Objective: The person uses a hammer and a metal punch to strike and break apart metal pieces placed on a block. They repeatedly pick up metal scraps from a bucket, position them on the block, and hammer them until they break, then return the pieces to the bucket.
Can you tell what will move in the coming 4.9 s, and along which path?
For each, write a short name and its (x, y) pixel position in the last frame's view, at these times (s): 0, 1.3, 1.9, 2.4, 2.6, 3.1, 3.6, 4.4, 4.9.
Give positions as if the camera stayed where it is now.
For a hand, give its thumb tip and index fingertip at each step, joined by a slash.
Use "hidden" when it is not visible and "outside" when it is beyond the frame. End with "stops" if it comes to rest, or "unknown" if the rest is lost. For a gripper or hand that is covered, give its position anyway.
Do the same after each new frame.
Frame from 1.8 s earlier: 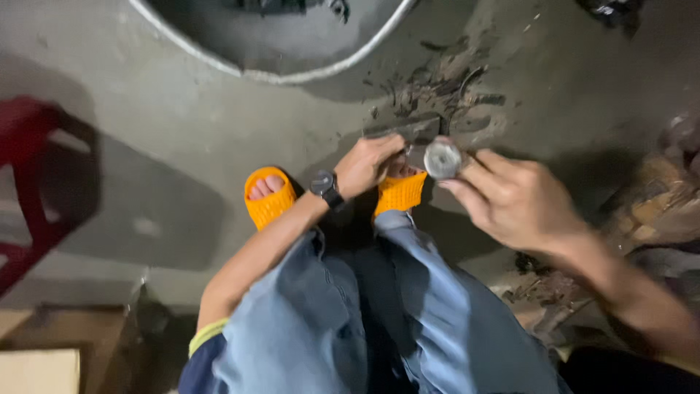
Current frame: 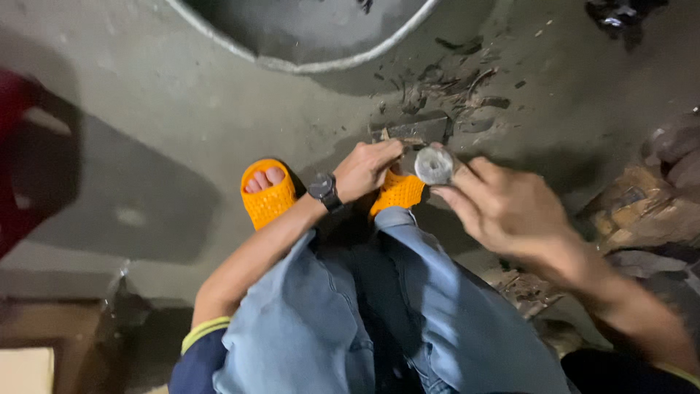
steel hammer with cylindrical head: (436, 165) (475, 222) (434, 216) (515, 171) (516, 178) (524, 175) (491, 168) (503, 170) (509, 162)
dark curved metal scrap: hidden hidden (412, 130) (193, 130) outside outside hidden hidden hidden
curved ribbed metal scrap: hidden hidden hidden hidden hidden hidden outside (517, 138) (354, 171)
left hand: (381, 157)/(396, 163) (386, 151)/(385, 149) (402, 143)/(402, 131) (216, 139)/(213, 130) (222, 10)/outside outside (543, 27)/(592, 18) (521, 133)/(516, 108) (349, 176)/(360, 171)
right hand: (446, 195)/(442, 159) (451, 235)/(450, 252) (424, 230)/(428, 222) (501, 179)/(504, 179) (501, 185)/(501, 189) (508, 190)/(516, 181) (483, 184)/(479, 191) (497, 188)/(502, 178) (494, 174)/(505, 167)

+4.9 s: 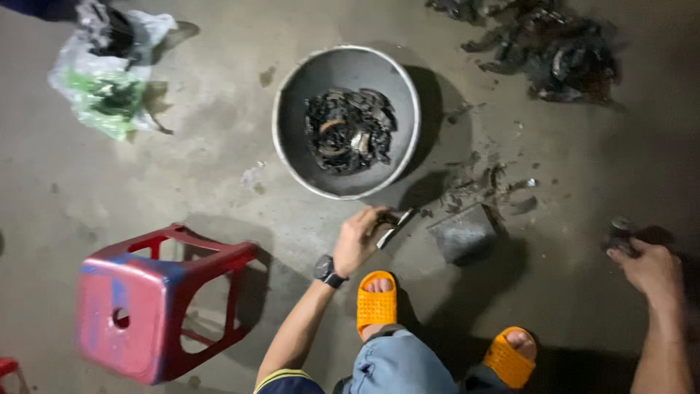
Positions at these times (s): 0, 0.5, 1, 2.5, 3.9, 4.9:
steel hammer with cylindrical head: (621, 236) (610, 232) (616, 244) (621, 241) (524, 253) (543, 247)
curved ribbed metal scrap: (387, 220) (281, 149) (318, 93) hidden hidden hidden
curved ribbed metal scrap: hidden hidden hidden (477, 204) (463, 233) (461, 233)
left hand: (385, 224)/(392, 220) (297, 149)/(292, 148) (330, 92)/(327, 87) (456, 194)/(456, 186) (461, 256)/(454, 247) (461, 255)/(450, 252)
right hand: (609, 252)/(626, 245) (600, 249)/(620, 239) (606, 255)/(628, 247) (608, 253)/(619, 247) (516, 263)/(519, 262) (522, 252)/(521, 259)

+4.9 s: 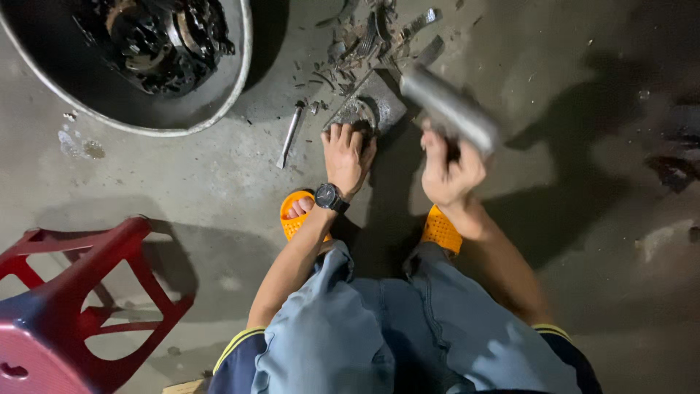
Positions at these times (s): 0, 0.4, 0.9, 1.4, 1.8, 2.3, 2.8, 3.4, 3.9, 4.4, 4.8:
steel hammer with cylindrical head: (448, 111) (435, 106) (511, 123) (534, 127) (530, 127) (531, 126) (530, 125) (530, 125) (530, 125) (536, 122) (539, 123)
slim metal punch: (290, 135) (290, 135) (290, 135) (290, 135) (290, 135) (290, 135) (290, 135) (290, 135) (290, 135) (290, 135) (300, 118)
left hand: (374, 140)/(361, 142) (371, 140)/(356, 144) (354, 141)/(336, 144) (373, 136)/(359, 118) (348, 136)/(329, 115) (374, 135)/(365, 113) (362, 144)/(352, 123) (370, 144)/(361, 120) (360, 140)/(349, 115) (346, 137)/(330, 122) (289, 137)/(286, 127)
right hand: (426, 125)/(427, 134) (422, 128)/(428, 132) (501, 142)/(509, 134) (517, 150)/(545, 134) (527, 147)/(543, 138) (527, 148)/(541, 141) (525, 147)/(540, 141) (523, 145)/(544, 136) (522, 144)/(543, 134) (528, 143)/(547, 134) (531, 147)/(549, 149)

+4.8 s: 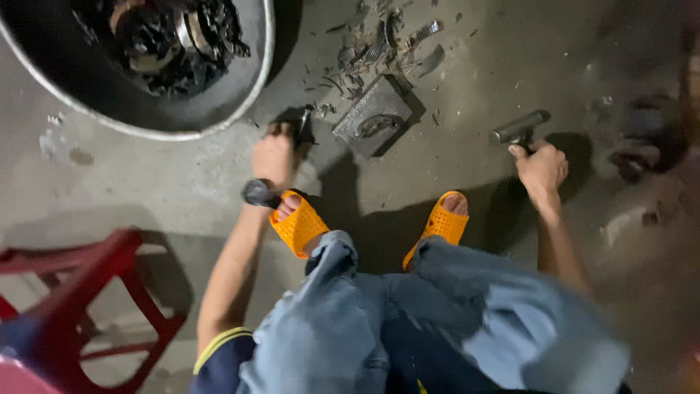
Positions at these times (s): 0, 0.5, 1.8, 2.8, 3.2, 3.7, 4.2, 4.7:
steel hammer with cylindrical head: (520, 129) (521, 136) (408, 84) (432, 113) (406, 137) (352, 151) (358, 89) (330, 86)
slim metal punch: (303, 124) (281, 149) (321, 124) (343, 133) (357, 143) (355, 139) (353, 135) (352, 131)
left hand: (292, 143)/(289, 132) (286, 157)/(284, 153) (338, 125)/(333, 130) (349, 134)/(346, 139) (347, 153)/(357, 143) (343, 154)/(361, 141) (351, 129)/(357, 126) (354, 128)/(359, 123)
right hand: (513, 150)/(528, 152) (513, 152)/(530, 156) (417, 106)/(418, 93) (427, 137)/(428, 92) (425, 146)/(410, 117) (375, 156)/(337, 124) (348, 114)/(344, 93) (344, 92)/(330, 76)

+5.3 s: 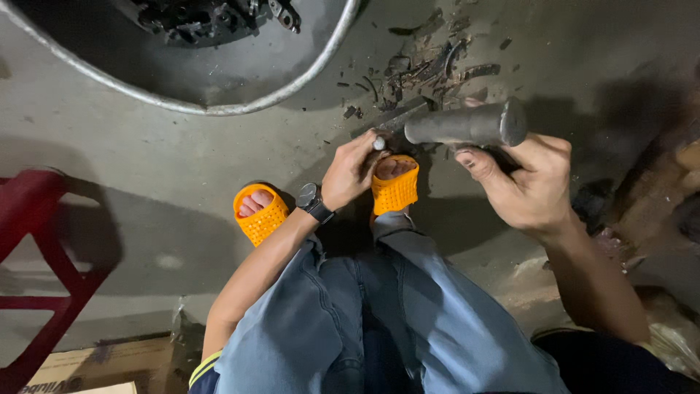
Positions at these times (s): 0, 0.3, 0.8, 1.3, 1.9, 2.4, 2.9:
steel hammer with cylindrical head: (468, 126) (458, 163) (492, 131) (482, 146) (487, 141) (425, 134) (491, 88)
slim metal punch: (378, 144) (385, 148) (377, 132) (393, 152) (394, 145) (398, 138) (403, 132)
left hand: (381, 152)/(383, 147) (379, 154)/(380, 155) (384, 143)/(382, 144) (390, 152)/(392, 160) (379, 157)/(395, 149) (389, 146)/(399, 143) (396, 143)/(406, 138)
right hand: (462, 153)/(469, 115) (457, 185)/(467, 147) (479, 162)/(498, 127) (479, 170)/(488, 138) (479, 170)/(493, 130) (441, 160)/(433, 121) (465, 138)/(472, 133)

